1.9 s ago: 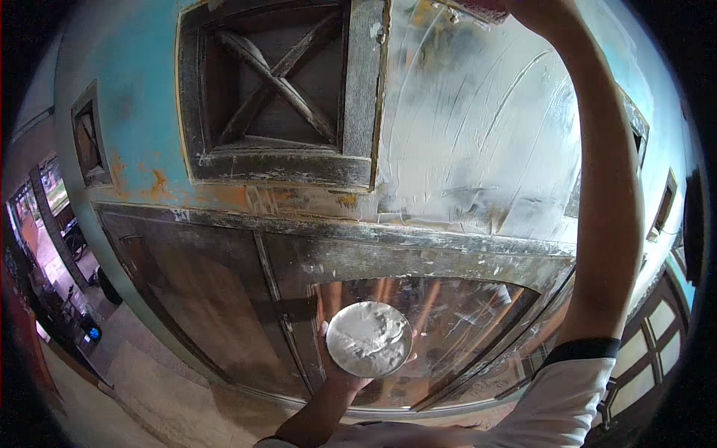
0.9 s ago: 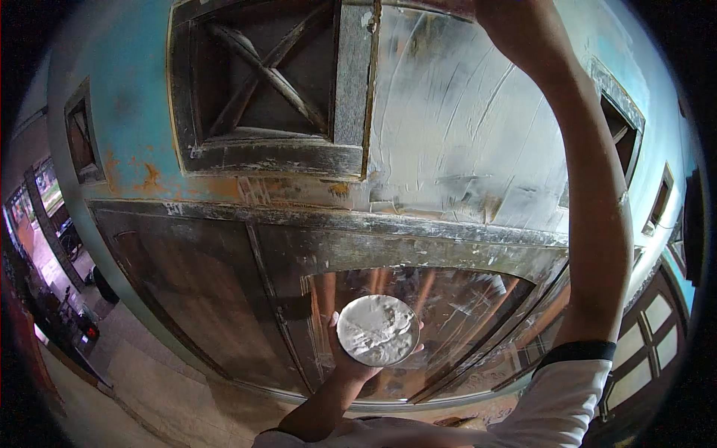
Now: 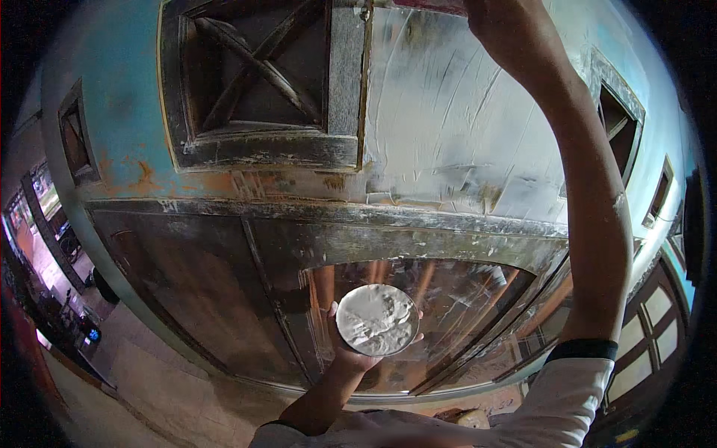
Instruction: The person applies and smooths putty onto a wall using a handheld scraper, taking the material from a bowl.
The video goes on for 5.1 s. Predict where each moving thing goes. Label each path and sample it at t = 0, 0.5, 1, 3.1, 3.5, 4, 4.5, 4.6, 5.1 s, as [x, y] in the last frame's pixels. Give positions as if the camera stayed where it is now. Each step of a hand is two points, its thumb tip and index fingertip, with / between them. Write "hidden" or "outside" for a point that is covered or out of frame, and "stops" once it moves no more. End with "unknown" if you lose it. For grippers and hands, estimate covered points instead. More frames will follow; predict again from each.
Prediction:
round bowl of white putty: [378, 320] [377, 322] [377, 323] [361, 319] [358, 320] stops
red plastic putty scraper: [437, 6] [441, 8] [443, 10] [426, 12] outside outside outside outside [469, 12]

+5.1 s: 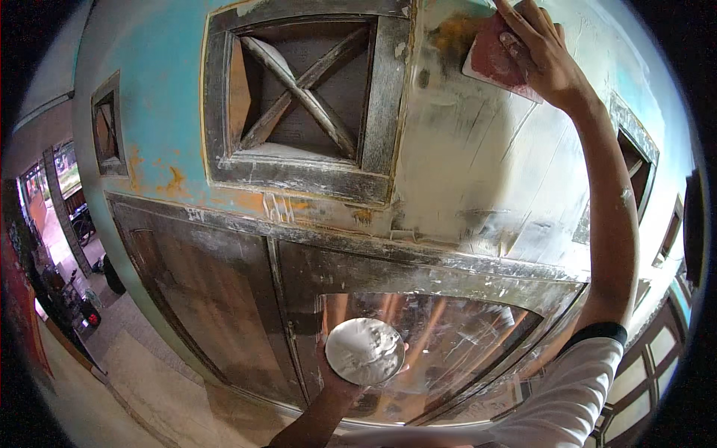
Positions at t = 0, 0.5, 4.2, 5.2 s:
round bowl of white putty: [365, 352] [367, 352] [365, 353] [433, 394]
red plastic putty scraper: [504, 58] [474, 56] [564, 20] [467, 402]
left hand: [325, 331]/[380, 323] [321, 334]/[373, 323] [325, 330]/[385, 326] [408, 360]/[446, 368]
right hand: [509, 31]/outside [471, 36]/outside [589, 5]/outside [484, 389]/[480, 385]

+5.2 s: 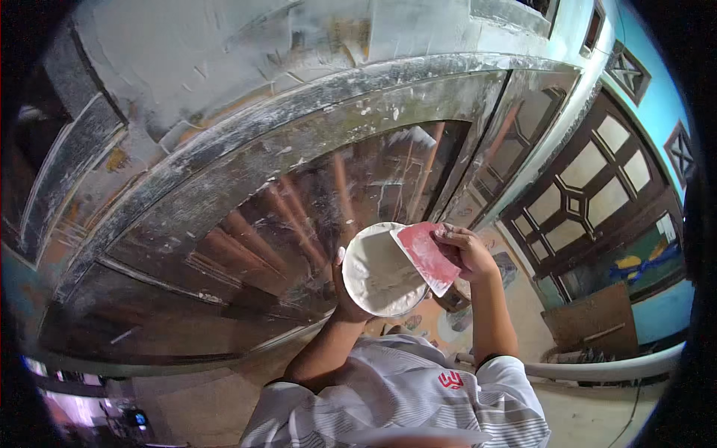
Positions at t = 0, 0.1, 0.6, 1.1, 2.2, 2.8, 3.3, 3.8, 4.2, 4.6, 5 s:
round bowl of white putty: [384, 270] [396, 274] [429, 289] [423, 272] [367, 275] [346, 283] [350, 283] [356, 284] [351, 287] [345, 290] [342, 288]
red plastic putty scraper: [429, 255] [434, 255] [469, 245] [466, 267] [400, 278] [377, 281] [384, 274] [366, 265] [357, 268] [346, 272] [340, 276]
left hand: [331, 250]/[380, 232] [351, 250]/[394, 237] [395, 254]/[435, 258] [387, 243]/[426, 242] [315, 259]/[356, 238] [296, 275]/[331, 251] [300, 277]/[334, 251] [307, 278]/[343, 250] [304, 282]/[340, 253] [299, 285]/[337, 253] [293, 284]/[328, 251]
right hand: [439, 232]/[432, 228] [446, 234]/[441, 234] [480, 242]/[471, 242] [481, 282]/[483, 274] [428, 260]/[418, 269] [402, 264]/[393, 269] [397, 257]/[391, 259] [377, 258]/[367, 246] [368, 262]/[359, 250] [348, 258]/[341, 250] [347, 259]/[333, 250]

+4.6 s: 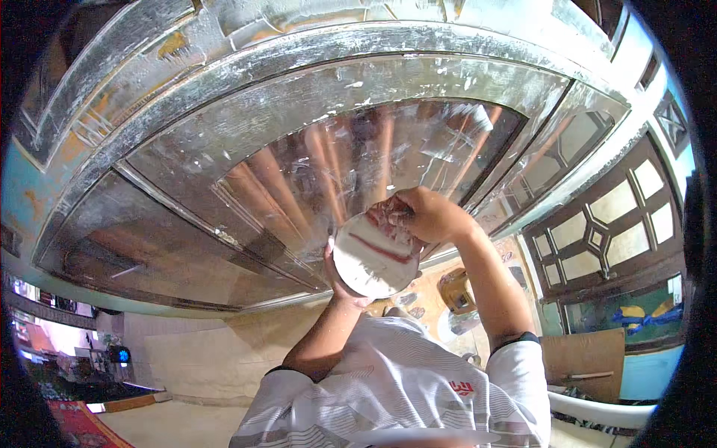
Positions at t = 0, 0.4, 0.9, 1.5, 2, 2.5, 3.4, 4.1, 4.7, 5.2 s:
round bowl of white putty: [375, 255] [373, 252] [369, 250] [366, 249] [374, 239] [366, 242] [356, 242] [355, 244] [357, 244] [371, 239]
red plastic putty scraper: [382, 235] [375, 238] [372, 232] [372, 225] [382, 36] outside outside outside outside outside
left hand: [328, 239]/[374, 215] [322, 237]/[366, 210] [319, 235]/[361, 211] [313, 238]/[356, 207] [310, 219]/[387, 194] [307, 223]/[383, 198] [308, 228]/[360, 205] [300, 231]/[355, 208] [306, 234]/[354, 211] [314, 227]/[365, 200]
right hand: [388, 221]/[381, 211] [387, 221]/[373, 209] [382, 217]/[370, 207] [381, 205]/[374, 195] [433, 20]/[411, 6] outside unknown

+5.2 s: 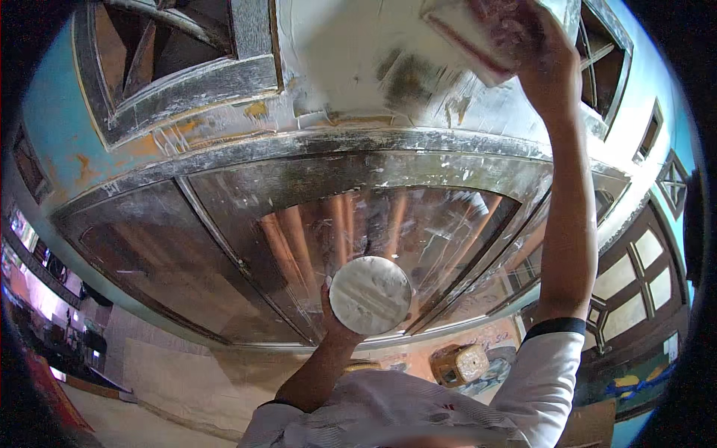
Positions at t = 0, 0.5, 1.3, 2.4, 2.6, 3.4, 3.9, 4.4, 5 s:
round bowl of white putty: [370, 296] [372, 293] [378, 288] [377, 288] [376, 287] [370, 287] [371, 285] [372, 283] [378, 278]
red plastic putty scraper: [479, 36] [446, 64] [462, 99] [491, 38] [426, 71] [389, 111] [367, 94] [384, 85] [415, 75]
left hand: [324, 278]/[370, 263] [325, 277]/[370, 258] [327, 274]/[370, 256] [331, 272]/[373, 256] [328, 270]/[378, 253] [321, 271]/[369, 255] [330, 266]/[376, 255] [327, 265]/[381, 251] [332, 261]/[388, 245]
right hand: [510, 35]/outside [485, 55]/[474, 17] [492, 91]/[478, 51] [519, 40]/[514, 2] [469, 54]/[453, 12] [436, 92]/[412, 43] [429, 72]/[406, 24] [433, 65]/[404, 23] [453, 57]/[426, 11]

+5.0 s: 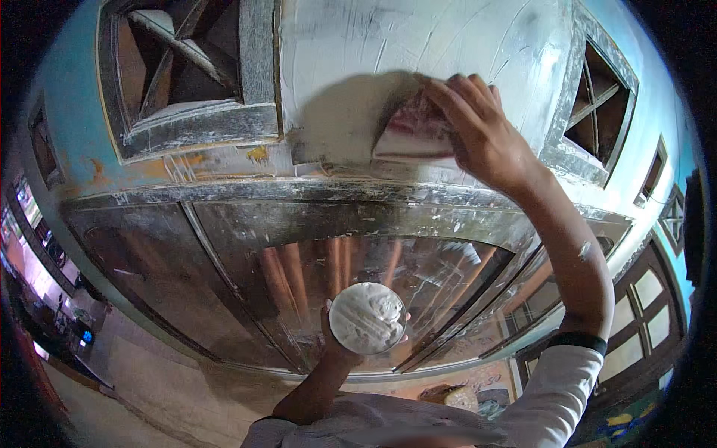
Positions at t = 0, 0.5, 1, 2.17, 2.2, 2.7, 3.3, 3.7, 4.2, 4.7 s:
round bowl of white putty: [367, 318] [364, 313] [379, 315] [374, 317] [372, 316] [379, 319] [381, 322] [389, 320] [393, 320] [385, 319]
red plastic putty scraper: [417, 130] [443, 103] [558, 20] [541, 51] [518, 72] [574, 43] [519, 120] [575, 32] [576, 32] [557, 55]
left hand: [325, 298]/[381, 288] [323, 296]/[376, 285] [336, 296]/[391, 286] [332, 296]/[386, 287] [332, 297]/[380, 287] [337, 299]/[390, 290] [338, 307]/[380, 296] [348, 305]/[396, 296] stops
right hand: [456, 112]/[432, 66] [481, 93]/[475, 42] [572, 18]/outside [573, 44]/[577, 15] [553, 65]/[557, 25] [589, 45]/[597, 26] [546, 109]/[552, 69] [593, 38]/[601, 18] [596, 24]/[601, 8] [583, 61]/[589, 33]

